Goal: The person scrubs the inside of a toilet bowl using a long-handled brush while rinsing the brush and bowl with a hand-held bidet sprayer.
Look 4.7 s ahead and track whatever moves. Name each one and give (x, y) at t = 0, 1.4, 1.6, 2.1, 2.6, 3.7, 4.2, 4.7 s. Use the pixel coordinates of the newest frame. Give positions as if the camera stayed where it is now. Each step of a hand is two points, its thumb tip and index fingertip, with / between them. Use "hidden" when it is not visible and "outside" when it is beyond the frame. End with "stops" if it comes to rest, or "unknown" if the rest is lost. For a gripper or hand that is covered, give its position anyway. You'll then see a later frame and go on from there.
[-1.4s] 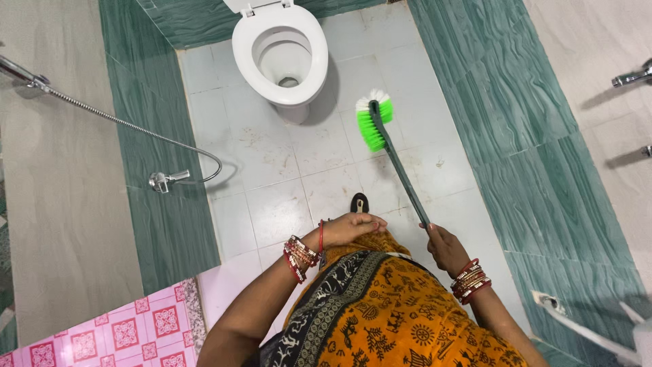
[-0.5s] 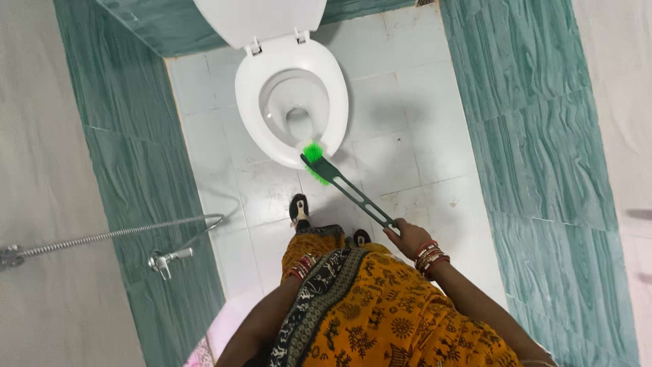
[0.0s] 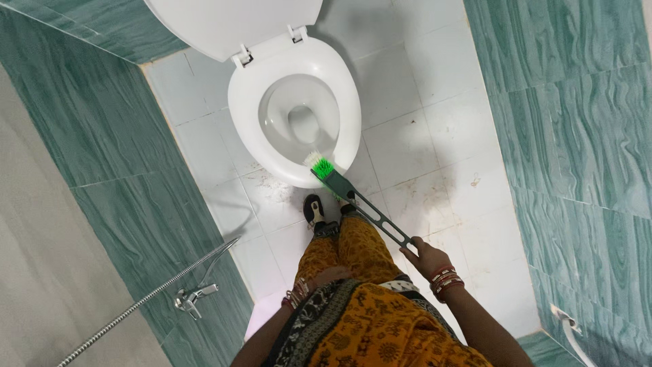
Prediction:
green long-handled toilet brush: (357, 200) (297, 155) (284, 105) (298, 95) (305, 82) (295, 95) (330, 140) (327, 143)
left hand: (347, 268)/(349, 273) (302, 263)/(307, 265) (296, 270)/(303, 273) (284, 260)/(291, 262) (284, 253)/(292, 256) (189, 302)/(182, 299) outside outside
right hand: (403, 251)/(413, 243) (353, 182)/(359, 166) (339, 146)/(348, 129) (343, 141)/(353, 126) (340, 135)/(352, 124) (334, 142)/(348, 138) (381, 188)/(395, 178) (380, 194)/(393, 184)

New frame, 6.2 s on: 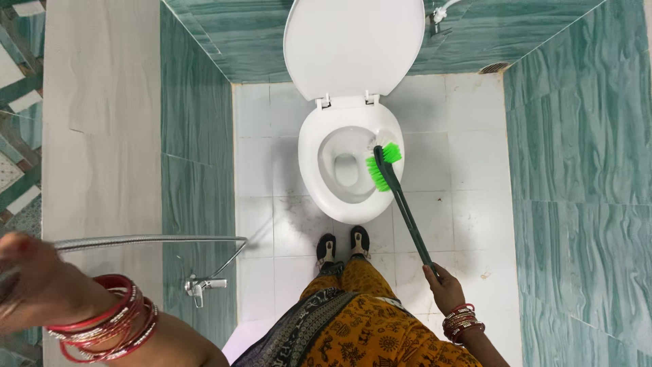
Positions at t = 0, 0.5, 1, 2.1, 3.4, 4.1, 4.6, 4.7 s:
green long-handled toilet brush: (400, 200) (421, 192) (400, 100) (421, 164) (369, 142) (373, 144) (411, 160) (413, 167)
chrome bidet sprayer with hose: (12, 267) outside (371, 239) (330, 187) (321, 112) (332, 120) (361, 145) (361, 145)
left hand: (80, 207)/(18, 234) (17, 241)/outside (375, 287)/(379, 244) (345, 208)/(335, 204) (329, 102)/(338, 107) (336, 110)/(347, 118) (368, 141)/(374, 149) (370, 141)/(376, 148)
right hand: (424, 268)/(428, 266) (431, 271)/(434, 268) (378, 255)/(396, 240) (438, 248)/(431, 250) (394, 189)/(403, 179) (391, 193)/(398, 186) (427, 217)/(434, 213) (432, 221)/(440, 216)

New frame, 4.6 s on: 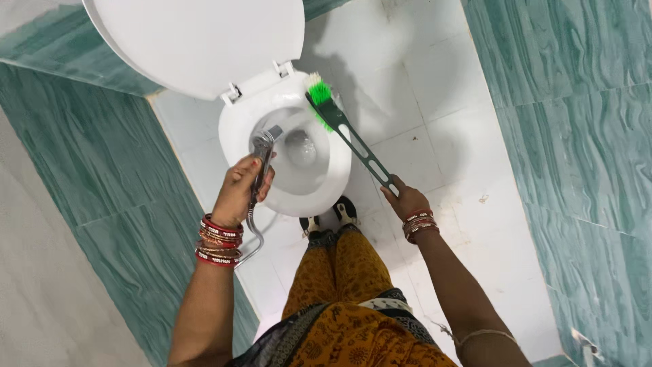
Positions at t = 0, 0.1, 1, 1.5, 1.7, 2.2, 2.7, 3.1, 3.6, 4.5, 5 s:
green long-handled toilet brush: (347, 133) (352, 140) (325, 240) (336, 243) (317, 232) (291, 204) (263, 152) (304, 131) (284, 132) (259, 176) (307, 215)
chrome bidet sprayer with hose: (262, 158) (261, 162) (237, 256) (197, 276) (194, 271) (172, 273) (157, 253) (167, 236) (174, 208) (190, 245) (187, 267)
left hand: (258, 162)/(275, 161) (258, 163)/(276, 162) (236, 262)/(248, 260) (192, 283)/(210, 268) (189, 279)/(205, 266) (168, 281)/(186, 268) (150, 261)/(172, 243) (164, 247)/(185, 228) (169, 220)/(189, 203) (186, 256)/(203, 247) (181, 274)/(201, 263)
right hand: (383, 193)/(393, 183) (390, 196)/(400, 183) (350, 297)/(359, 283) (374, 293)/(380, 273) (370, 273)/(373, 251) (346, 222)/(347, 203) (316, 186)/(323, 169) (325, 189)/(335, 185) (294, 189)/(301, 191) (292, 229)/(305, 217) (357, 249)/(362, 227)

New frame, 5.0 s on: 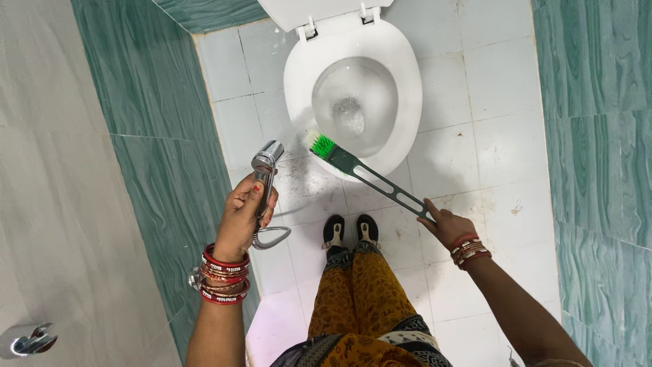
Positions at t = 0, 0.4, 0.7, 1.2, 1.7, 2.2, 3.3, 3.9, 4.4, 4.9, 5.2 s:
green long-handled toilet brush: (365, 174) (334, 152) (370, 198) (411, 194) (417, 179) (436, 147) (406, 86) (387, 87) (377, 83) (361, 95) (330, 126)
chrome bidet sprayer with hose: (264, 176) (279, 193) (289, 201) (342, 191) (369, 174) (365, 143) (362, 104) (302, 115) (298, 123) (295, 149) (298, 170)
left hand: (259, 181)/(277, 178) (274, 198)/(291, 196) (285, 204)/(301, 200) (339, 197)/(352, 194) (363, 177)/(379, 174) (363, 147)/(377, 144) (364, 117)/(365, 100) (303, 128)/(313, 119) (302, 140)/(308, 128) (295, 166)/(296, 147) (297, 187)/(300, 167)
right hand: (417, 218)/(424, 197) (387, 198)/(395, 179) (413, 250)/(421, 229) (415, 265)/(426, 257) (427, 248)/(438, 239) (435, 216)/(447, 211) (392, 155)/(397, 155) (378, 158)/(388, 156) (370, 153)/(382, 152) (371, 167)/(384, 160) (374, 181)/(384, 167)

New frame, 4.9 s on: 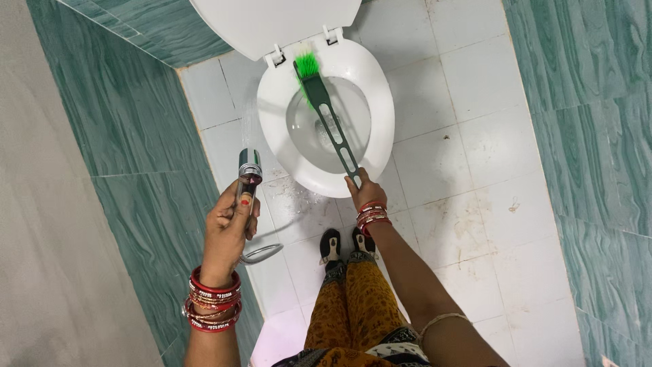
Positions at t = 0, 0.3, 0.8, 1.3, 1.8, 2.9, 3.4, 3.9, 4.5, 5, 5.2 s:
green long-handled toilet brush: (327, 115) (301, 147) (311, 130) (315, 127) (386, 153) (333, 186) (334, 198) (313, 118) (299, 147) (370, 215) (395, 208)
chrome bidet sprayer with hose: (248, 181) (255, 201) (247, 159) (270, 160) (324, 185) (225, 240) (193, 261) (185, 251) (231, 238) (281, 230) (312, 231)
left hand: (247, 199)/(251, 179) (254, 218)/(259, 197) (248, 175)/(255, 153) (269, 177)/(270, 157) (313, 191)/(327, 183) (219, 256)/(238, 243) (189, 277)/(212, 251) (181, 269)/(205, 241) (226, 250)/(240, 247) (274, 240)/(285, 230) (306, 242)/(314, 229)
right hand: (344, 184)/(359, 175) (349, 197)/(359, 182) (350, 188)/(360, 175) (351, 187)/(361, 174) (404, 212)/(418, 204) (374, 242)/(383, 228) (390, 231)/(394, 209) (361, 166)/(371, 151) (351, 192)/(360, 177) (408, 275)/(417, 257) (419, 279)/(431, 265)

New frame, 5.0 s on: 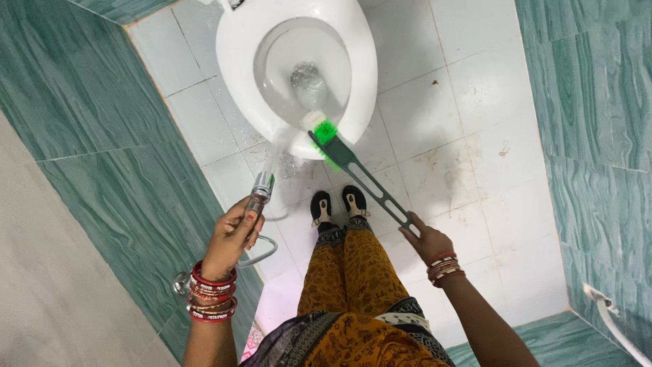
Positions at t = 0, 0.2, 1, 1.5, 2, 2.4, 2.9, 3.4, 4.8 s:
green long-handled toilet brush: (357, 172) (382, 162) (369, 171) (378, 187) (380, 265) (409, 301) (455, 335) outside outside
chrome bidet sprayer with hose: (258, 199) (292, 197) (294, 215) (252, 266) (290, 314) (306, 315) (367, 342) outside outside
left hand: (250, 211)/(262, 199) (286, 210)/(294, 194) (292, 228)/(293, 215) (254, 274)/(249, 260) (287, 329)/(287, 309) (306, 326)/(306, 310) (363, 352)/(364, 336) outside/(402, 363) outside
right hand: (399, 230)/(408, 211) (411, 233)/(422, 218) (400, 239)/(410, 225) (409, 265)/(417, 249) (399, 348)/(409, 334) outside/(420, 366) outside outside outside

